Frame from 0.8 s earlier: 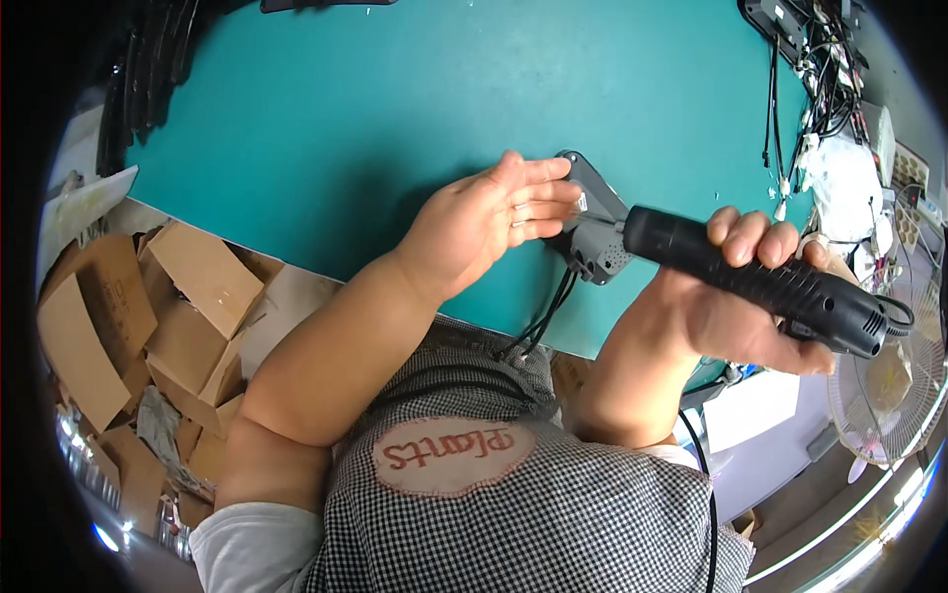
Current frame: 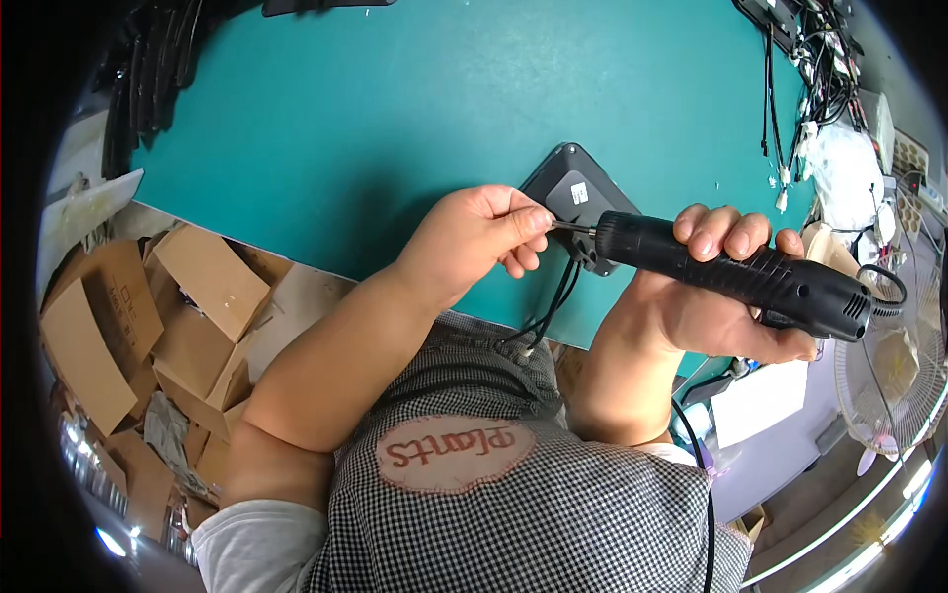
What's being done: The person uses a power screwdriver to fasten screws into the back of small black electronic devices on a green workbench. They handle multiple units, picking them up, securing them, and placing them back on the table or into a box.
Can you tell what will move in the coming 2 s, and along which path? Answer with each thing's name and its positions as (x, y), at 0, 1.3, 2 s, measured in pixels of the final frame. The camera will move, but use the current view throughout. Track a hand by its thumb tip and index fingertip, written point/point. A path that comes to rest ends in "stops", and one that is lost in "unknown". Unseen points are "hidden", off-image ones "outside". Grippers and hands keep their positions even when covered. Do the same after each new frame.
black power screwdriver: (732, 271) (655, 287) (617, 302)
left hand: (541, 210)/(546, 227) (567, 190)/(539, 165) (565, 190)/(539, 170)
right hand: (801, 366)/(806, 232) (675, 401)/(698, 236) (601, 341)/(631, 241)

